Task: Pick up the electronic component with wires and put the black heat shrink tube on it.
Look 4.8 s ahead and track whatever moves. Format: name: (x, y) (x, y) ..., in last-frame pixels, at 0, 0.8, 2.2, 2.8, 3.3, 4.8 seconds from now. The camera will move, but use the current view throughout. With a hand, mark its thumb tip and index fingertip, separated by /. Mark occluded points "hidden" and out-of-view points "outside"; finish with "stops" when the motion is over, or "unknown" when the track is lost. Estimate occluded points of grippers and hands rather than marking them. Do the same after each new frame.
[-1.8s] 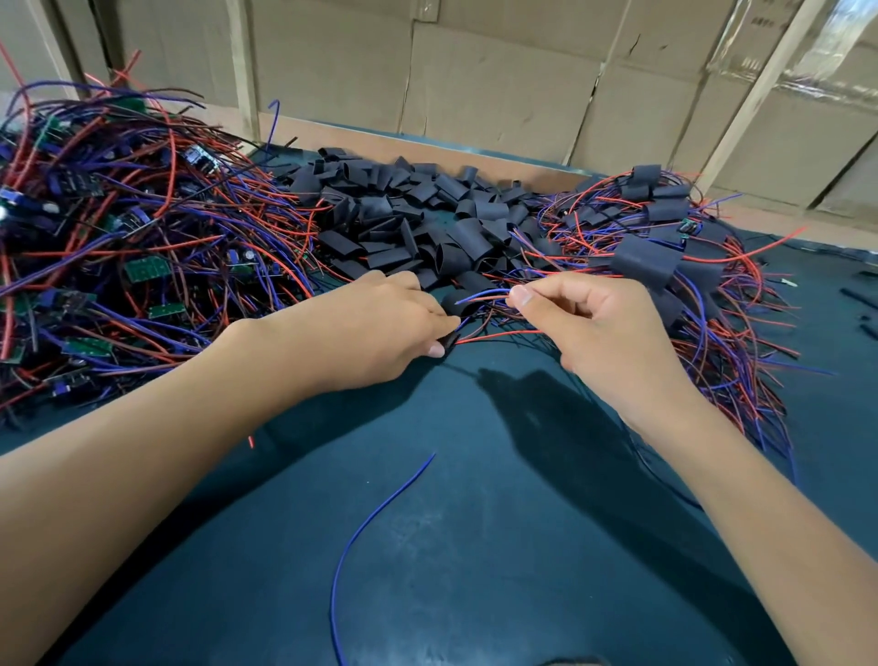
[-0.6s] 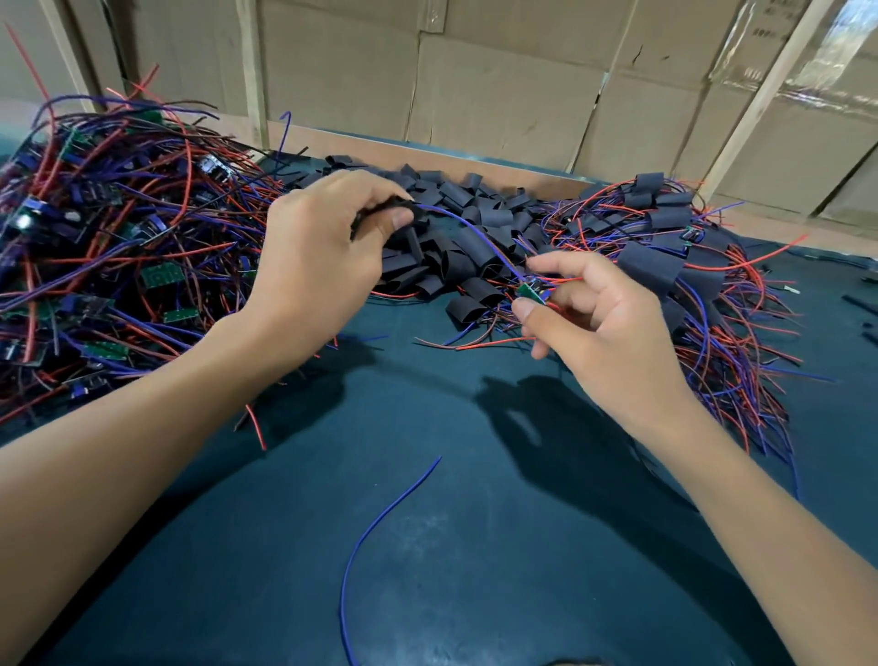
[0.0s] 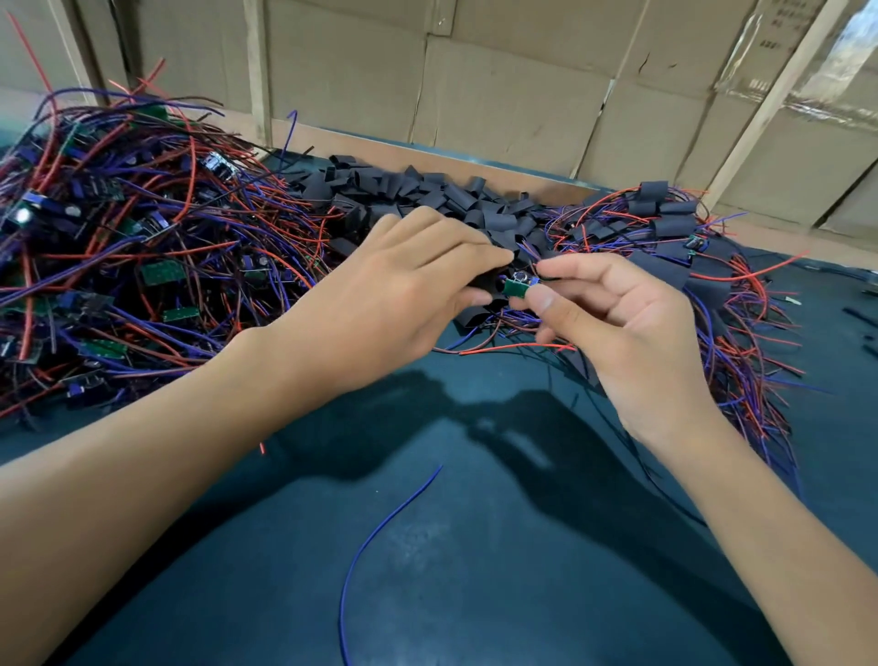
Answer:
black heat shrink tube: (490, 279) (508, 294) hidden (619, 300) stops
black heat shrink tube: hidden hidden hidden (496, 326) (506, 320) (519, 321)
left hand: (481, 283)/(494, 246) (499, 294)/(503, 267) (406, 275)/(394, 276) (482, 314)/(457, 352) (336, 301)/(357, 311) (452, 304)/(453, 304)
right hand: (533, 297)/(540, 272) (516, 305)/(534, 304) (543, 297)/(539, 267) (489, 351)/(501, 309) (501, 334)/(508, 331) (510, 342)/(517, 303)

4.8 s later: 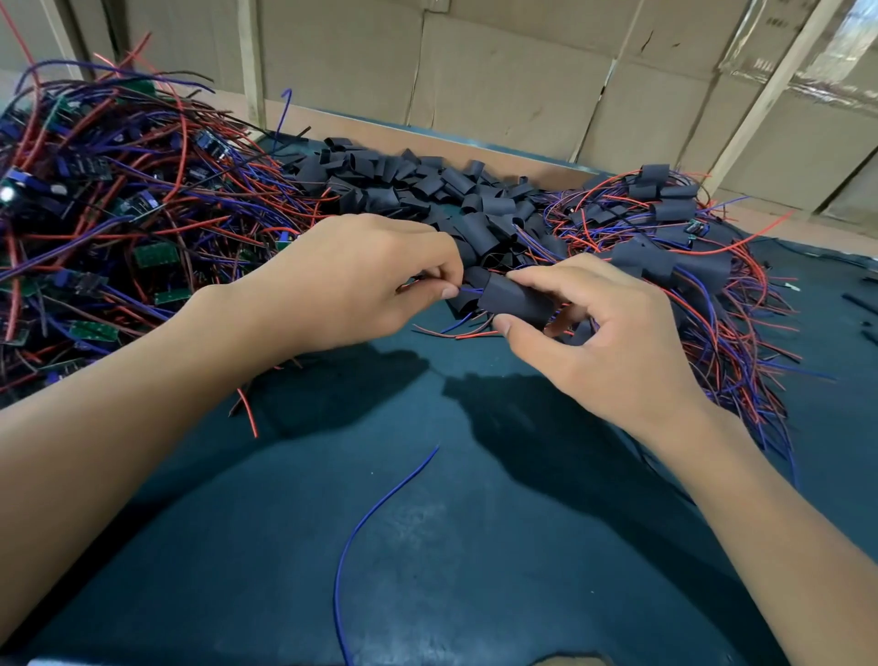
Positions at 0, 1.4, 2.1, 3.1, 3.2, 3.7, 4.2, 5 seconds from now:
small circuit board with wires: (464, 290) (399, 315) (466, 309) (570, 256) (547, 276) (403, 156) (426, 192) (443, 209)
black heat shrink tube: (517, 299) (541, 266) (499, 305) (447, 398) (447, 398) (439, 390) (463, 388) (516, 279)
left hand: (448, 281)/(450, 282) (439, 270)/(448, 268) (450, 205)/(457, 204) (384, 214)/(462, 218) (413, 191)/(467, 279) (430, 177)/(465, 171) (446, 215)/(461, 203) (493, 263)/(504, 258)
right hand: (508, 320)/(515, 281) (538, 278)/(541, 290) (499, 329)/(480, 300) (586, 261)/(563, 228) (562, 281)/(541, 244) (436, 401)/(463, 374) (434, 400)/(473, 405) (508, 294)/(503, 287)

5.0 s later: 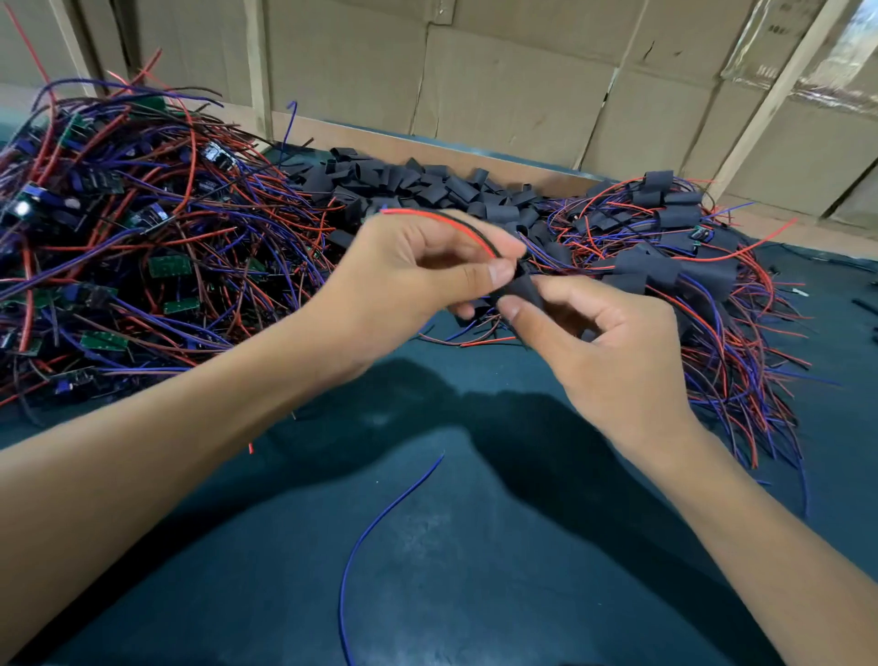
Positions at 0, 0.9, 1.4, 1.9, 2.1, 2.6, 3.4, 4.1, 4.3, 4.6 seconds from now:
small circuit board with wires: (446, 222) (440, 244) (495, 270) (488, 278) (493, 274) (511, 274) hidden hidden hidden hidden
black heat shrink tube: (519, 291) (536, 300) (524, 300) (525, 305) (521, 300) (539, 296) (689, 259) (705, 274) stops
small circuit board with wires: hidden hidden hidden hidden hidden hidden hidden (425, 337) (482, 305) (491, 307)
left hand: (495, 275)/(507, 270) (437, 224)/(435, 230) (485, 272)/(485, 272) (479, 274)/(498, 267) (480, 263)/(484, 262) (498, 272)/(496, 296) (354, 292)/(341, 268) (468, 280)/(463, 292) (474, 236)/(477, 256) (454, 241)/(449, 259)
right hand: (510, 306)/(506, 299) (533, 304)/(534, 304) (517, 312)/(531, 276) (509, 318)/(524, 283) (512, 311)/(520, 283) (519, 305)/(531, 266) (694, 276)/(684, 237) (529, 295)/(518, 292) (488, 328)/(487, 304) (489, 329)/(490, 319)

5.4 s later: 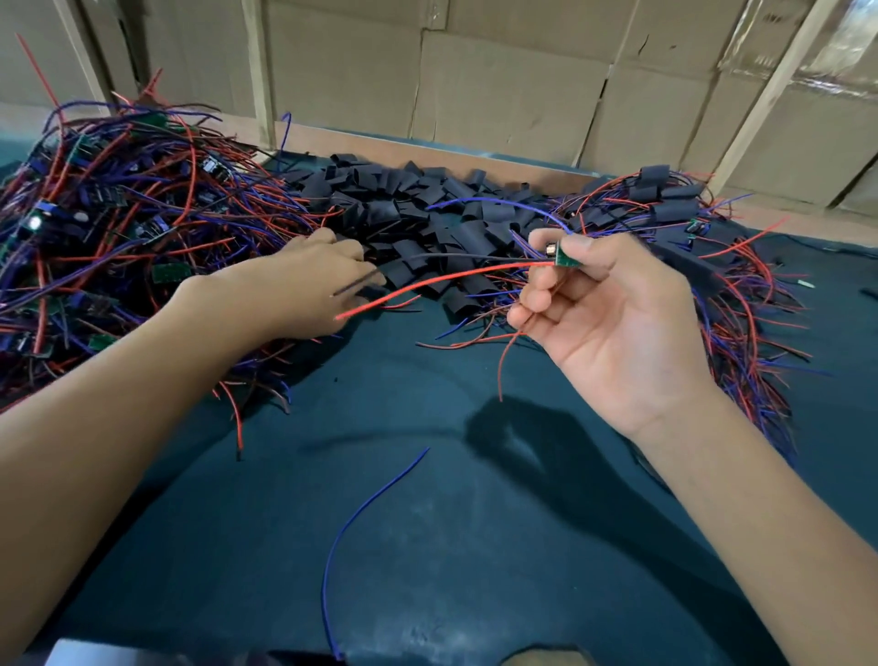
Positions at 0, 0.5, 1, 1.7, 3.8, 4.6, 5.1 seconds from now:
small circuit board with wires: (562, 255) (532, 273) (626, 268) (624, 275) (623, 311) (595, 213) (539, 259)
black heat shrink tube: hidden (423, 264) (421, 255) (420, 232) (403, 273) (476, 283) (519, 288)
left hand: (368, 296)/(380, 275) (402, 267)/(410, 290) (418, 277)/(432, 232) (413, 264)/(429, 222) (443, 267)/(452, 251) (597, 251)/(591, 269) (514, 310)/(543, 243)
right hand: (559, 250)/(531, 247) (534, 289)/(518, 271) (551, 258)/(553, 245) (554, 259)/(552, 252) (544, 300)/(527, 285) (615, 196)/(554, 243) (564, 236)/(541, 248)

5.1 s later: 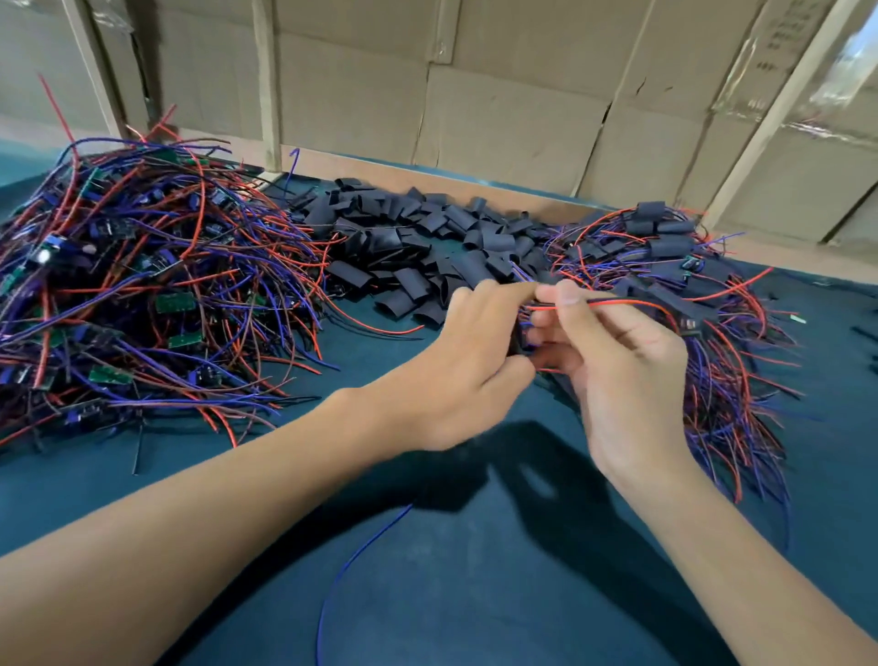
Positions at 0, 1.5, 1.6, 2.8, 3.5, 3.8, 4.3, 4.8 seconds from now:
small circuit board with wires: (538, 308) (524, 306) (524, 307) (513, 317) (530, 313) (537, 310) hidden hidden
black heat shrink tube: (517, 334) (488, 321) (487, 319) (499, 317) (519, 330) (517, 322) (633, 291) (633, 291)
left hand: (512, 356)/(542, 290) (497, 318)/(513, 300) (497, 317)/(510, 297) (484, 329)/(497, 304) (485, 348)/(531, 303) (501, 367)/(530, 277) (317, 304)/(316, 296) (375, 267)/(371, 264)
right hand: (562, 288)/(540, 298) (616, 265)/(565, 261) (623, 273)/(584, 267) (530, 322)/(521, 313) (526, 329)/(527, 318) (532, 319)/(536, 314) (686, 284)/(680, 282) (696, 256)/(719, 258)

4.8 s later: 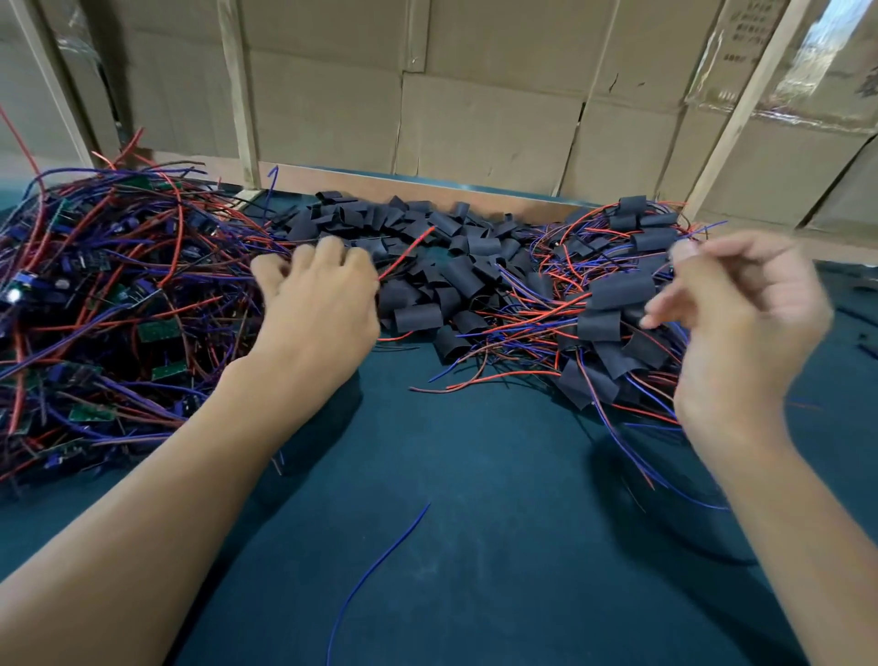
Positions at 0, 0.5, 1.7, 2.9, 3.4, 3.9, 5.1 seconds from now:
small circuit board with wires: (391, 266) (509, 328) (601, 414) (587, 435) (604, 455) (606, 452) (621, 450)
black heat shrink tube: hidden hidden (478, 312) (469, 297) (463, 298) (476, 310) (465, 306)
left hand: (360, 282)/(356, 278) (485, 326)/(483, 319) (463, 317)/(455, 297) (451, 312)/(444, 289) (439, 312)/(443, 275) (452, 323)/(461, 286) (451, 321)/(452, 288)
right hand: (681, 252)/(705, 253) (545, 307)/(520, 305) (550, 307)/(548, 316) (515, 334)/(503, 328) (511, 354)/(506, 361) (503, 369)/(503, 378) (534, 328)/(524, 344)

